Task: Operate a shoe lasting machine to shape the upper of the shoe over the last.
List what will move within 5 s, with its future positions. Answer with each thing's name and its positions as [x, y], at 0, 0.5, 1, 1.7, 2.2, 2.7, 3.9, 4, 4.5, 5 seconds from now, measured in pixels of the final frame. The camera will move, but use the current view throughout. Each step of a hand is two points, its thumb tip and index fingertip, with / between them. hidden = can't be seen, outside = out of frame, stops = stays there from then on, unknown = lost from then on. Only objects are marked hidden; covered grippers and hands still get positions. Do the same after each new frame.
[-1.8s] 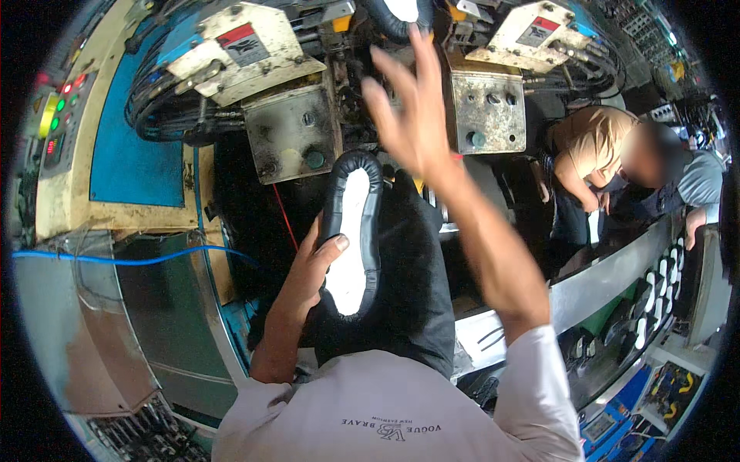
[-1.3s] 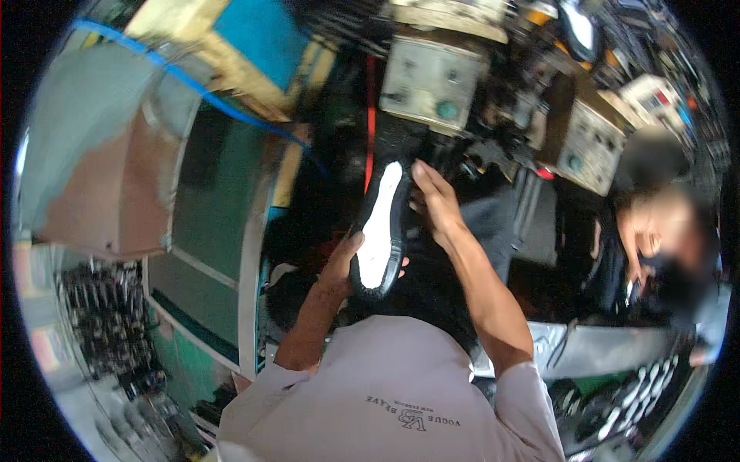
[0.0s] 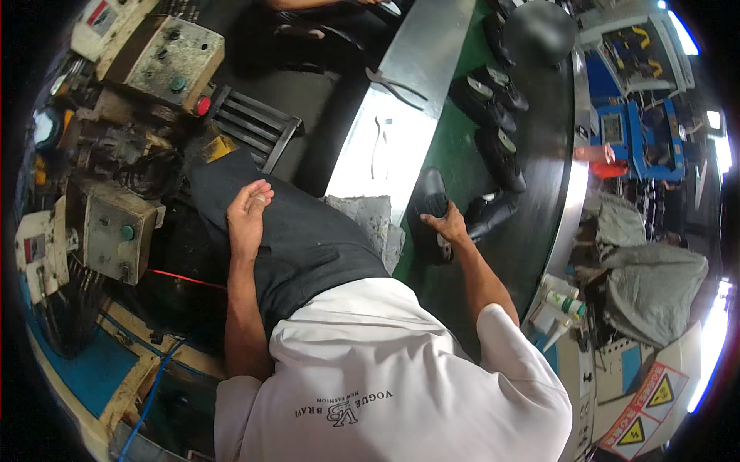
black shoe with white insole: [434, 215] [370, 171] [236, 200] [232, 242] [229, 246] [227, 255] [253, 235] [253, 233] [259, 229] [260, 222]
left hand: [261, 194]/[264, 181] [307, 160]/[332, 160] [250, 240]/[210, 200] [186, 221]/[183, 195] [193, 227]/[183, 208] [188, 244]/[180, 217] [209, 212]/[205, 195] [211, 209]/[206, 192] [220, 198]/[216, 183] [269, 254]/[249, 234]
right hand: [430, 214]/[449, 199] [384, 195]/[400, 140] [252, 201]/[255, 160] [233, 231]/[220, 179] [213, 240]/[198, 188] [216, 211]/[202, 175] [219, 216]/[209, 179] [220, 217]/[212, 179] [229, 195]/[222, 170] [286, 231]/[274, 191]

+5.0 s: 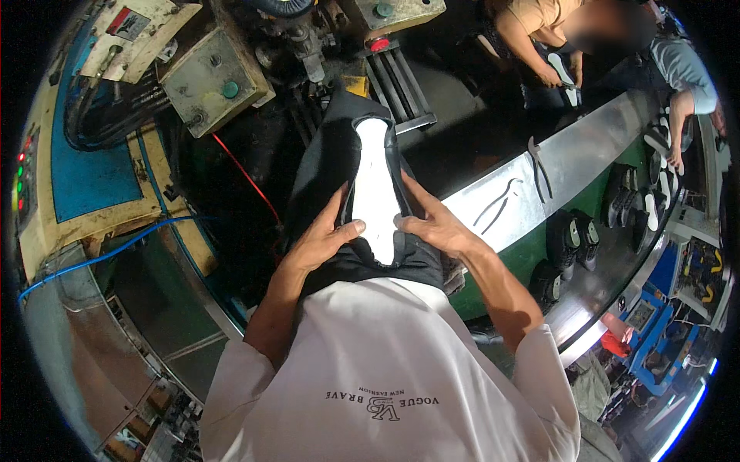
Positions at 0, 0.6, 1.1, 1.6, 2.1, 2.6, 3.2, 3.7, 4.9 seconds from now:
black shoe with white insole: [281, 5] [281, 5] [281, 5] outside [219, 194] [262, 221] [272, 144] [269, 170] hidden
black shoe with white insole: [375, 191] [373, 173] [391, 161] outside outside outside outside outside outside
left hand: [360, 223]/[348, 187] [346, 121]/[338, 103] [307, 92]/[314, 91] outside [192, 204]/[239, 175] [232, 216]/[272, 202] [249, 139]/[284, 132] [244, 166]/[281, 159] [389, 142]/[396, 128]
right hand: [396, 220]/[404, 175] [398, 247]/[373, 214] [406, 238]/[387, 202] [347, 50]/outside [274, 29]/outside [274, 18]/outside outside outside [535, 248]/[541, 242]

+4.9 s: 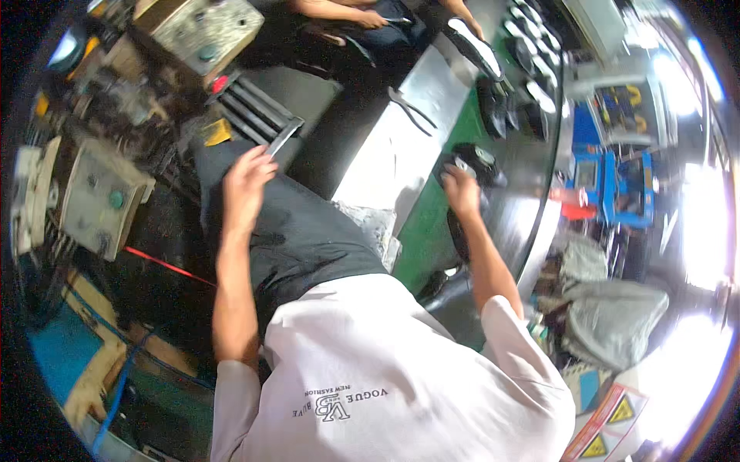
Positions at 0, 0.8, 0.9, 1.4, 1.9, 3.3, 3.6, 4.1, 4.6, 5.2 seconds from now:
black shoe with white insole: [439, 285] [439, 263] [431, 240] [266, 179] [253, 230] [247, 241] [251, 237] [268, 220] [275, 215] [271, 211]
left hand: [263, 165]/[264, 150] [324, 174]/[325, 160] [338, 163]/[335, 152] [267, 179]/[244, 155] [212, 208]/[191, 183] [220, 207]/[209, 178] [231, 212]/[223, 175] [239, 172]/[236, 156] [241, 182]/[236, 172] [254, 194]/[234, 185]
right hand: [446, 177]/[449, 168] [427, 285]/[432, 277] [418, 268]/[429, 247] [274, 200]/[277, 163] [277, 240]/[270, 195] [253, 222]/[228, 164] [254, 222]/[216, 157] [239, 193]/[233, 157] [245, 183]/[241, 156] [258, 186]/[256, 156]

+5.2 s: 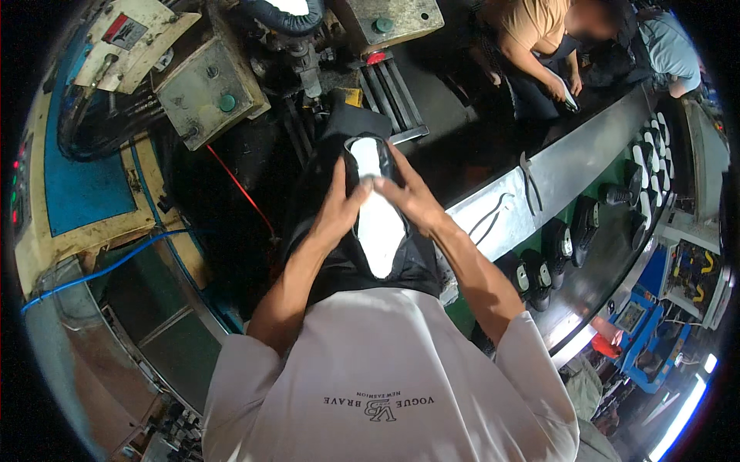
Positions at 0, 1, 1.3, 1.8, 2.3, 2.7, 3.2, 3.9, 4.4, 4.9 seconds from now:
black shoe with white insole: [287, 9] [287, 9] [287, 9] [264, 11] [251, 213] [280, 247] [292, 227] [289, 159] [308, 162] [308, 195]
black shoe with white insole: [376, 208] [372, 184] [381, 176] outside outside outside outside hidden hidden hidden
left hand: [366, 182]/[350, 160] [332, 135]/[333, 131] [331, 126]/[337, 126] outside [204, 215]/[250, 188] [234, 247]/[278, 228] [249, 206]/[282, 203] [253, 147]/[274, 141] [302, 159]/[288, 129] [285, 230]/[292, 189]
right hand: [376, 179]/[385, 148] [387, 255]/[365, 229] [395, 247]/[382, 213] [364, 77]/[341, 17] [286, 29]/outside [250, 45]/[239, 2] outside outside [311, 148]/[325, 108] [293, 156]/[304, 120]

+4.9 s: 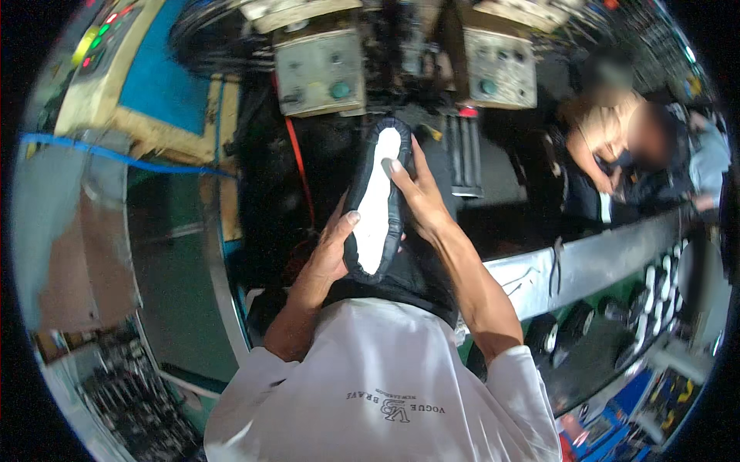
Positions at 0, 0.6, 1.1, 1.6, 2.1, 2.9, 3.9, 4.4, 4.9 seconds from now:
black shoe with white insole: [378, 201] [168, 210] hidden hidden hidden hidden hidden hidden hidden
black shoe with white insole: hidden hidden [431, 394] [431, 386] [471, 358] [464, 356] [424, 225] [424, 236] [420, 238]
left hand: [360, 218]/[373, 189] [190, 221]/[177, 212] [461, 222]/[471, 217] [465, 246]/[476, 243] [456, 246]/[465, 244] [456, 241]/[466, 238] [406, 197]/[417, 169] [431, 196]/[438, 173] [426, 201]/[437, 178]
right hand: [393, 162]/[406, 139] [427, 193]/[424, 186] [488, 407]/[488, 408] [417, 392]/[441, 394] [481, 372]/[484, 375] [459, 365]/[473, 369] [452, 248]/[446, 241] [421, 217]/[445, 179] [456, 223]/[462, 184]

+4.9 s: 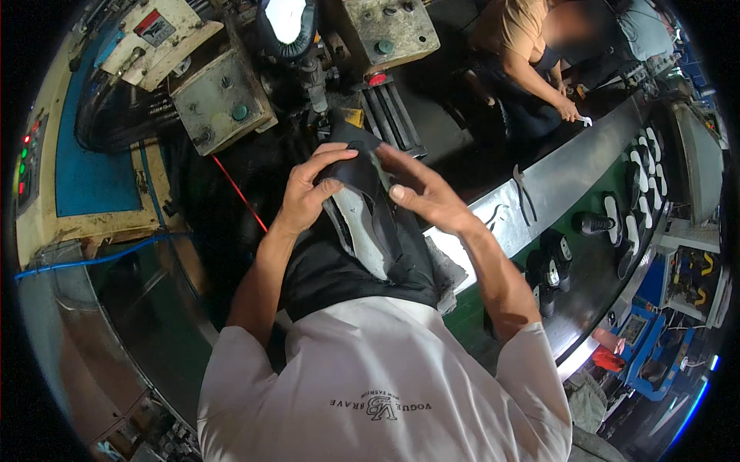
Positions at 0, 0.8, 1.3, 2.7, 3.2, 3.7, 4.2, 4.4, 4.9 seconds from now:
black shoe with white insole: [287, 21] [287, 21] [287, 21] [287, 21] [287, 21] [272, 26] [223, 182] [239, 223] [272, 216]
black shoe with white insole: [362, 219] [386, 215] [385, 221] [380, 193] [386, 188] [346, 11] outside outside outside
left hand: [347, 181]/[352, 153] [358, 166]/[366, 148] [370, 173]/[371, 155] [349, 144]/[350, 139] [334, 134]/[344, 143] [256, 15]/[263, 8] [182, 209]/[230, 178] [208, 225]/[249, 206] [246, 217]/[280, 205]
right hand: [384, 190]/[381, 148] [377, 179]/[379, 150] [380, 180]/[389, 150] [388, 261]/[370, 228] [397, 250]/[384, 215] [348, 87]/[337, 32] [276, 60]/[265, 24] [263, 61]/[263, 16] [264, 32]/outside

